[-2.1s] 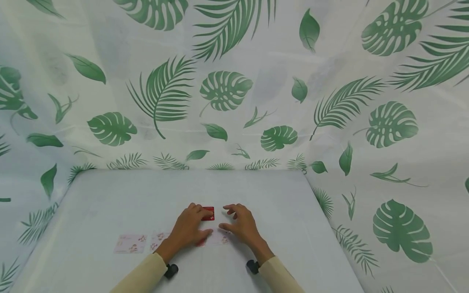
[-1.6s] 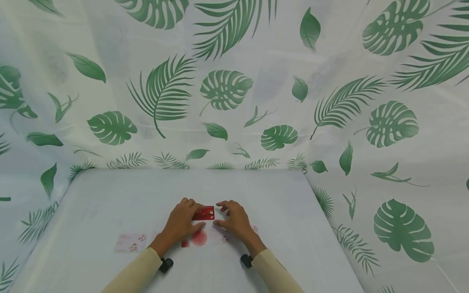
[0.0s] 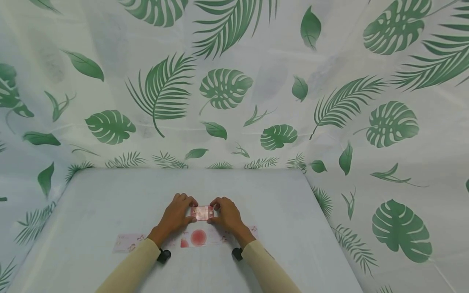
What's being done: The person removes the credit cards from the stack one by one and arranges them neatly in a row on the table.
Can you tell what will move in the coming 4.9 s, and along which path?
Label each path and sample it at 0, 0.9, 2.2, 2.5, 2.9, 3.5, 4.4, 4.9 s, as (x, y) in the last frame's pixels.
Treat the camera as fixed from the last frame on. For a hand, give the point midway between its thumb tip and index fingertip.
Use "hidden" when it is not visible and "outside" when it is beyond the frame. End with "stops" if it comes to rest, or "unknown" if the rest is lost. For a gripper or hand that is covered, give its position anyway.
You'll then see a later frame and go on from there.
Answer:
red VIP card: (202, 212) (204, 212) (210, 212) (212, 212) (214, 213) (219, 213) (229, 216) (236, 219)
left hand: (205, 212) (208, 212) (214, 211) (216, 212) (218, 212) (223, 212) (233, 216) (239, 218)
right hand: (217, 212) (218, 211) (224, 211) (226, 212) (228, 213) (233, 213) (242, 216) (249, 219)

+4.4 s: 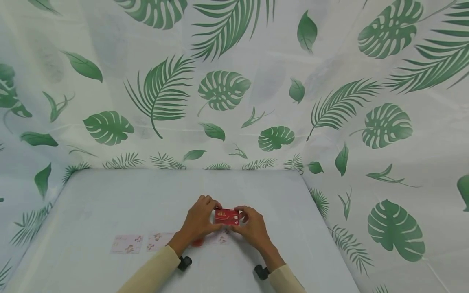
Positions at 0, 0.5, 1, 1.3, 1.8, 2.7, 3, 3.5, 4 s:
red VIP card: (226, 216) (234, 219) (239, 222) (242, 222) (245, 225) (249, 227) (251, 227) (255, 229) (259, 230)
left hand: (231, 216) (237, 218) (242, 220) (244, 222) (247, 224) (250, 226) (251, 227) (254, 228) (258, 230)
right hand: (240, 217) (247, 220) (253, 222) (255, 223) (258, 225) (262, 225) (265, 226) (268, 228) (272, 228)

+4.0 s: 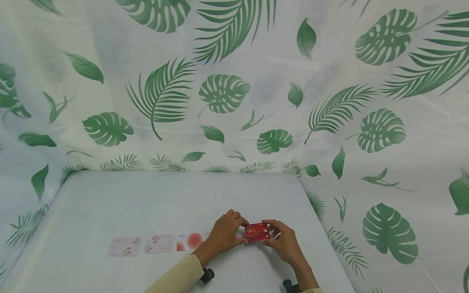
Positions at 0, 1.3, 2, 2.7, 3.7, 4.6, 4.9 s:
red VIP card: (257, 232) (264, 231) (267, 232) stops
left hand: (256, 232) (261, 230) (263, 231) stops
right hand: (270, 230) (277, 229) (280, 230) stops

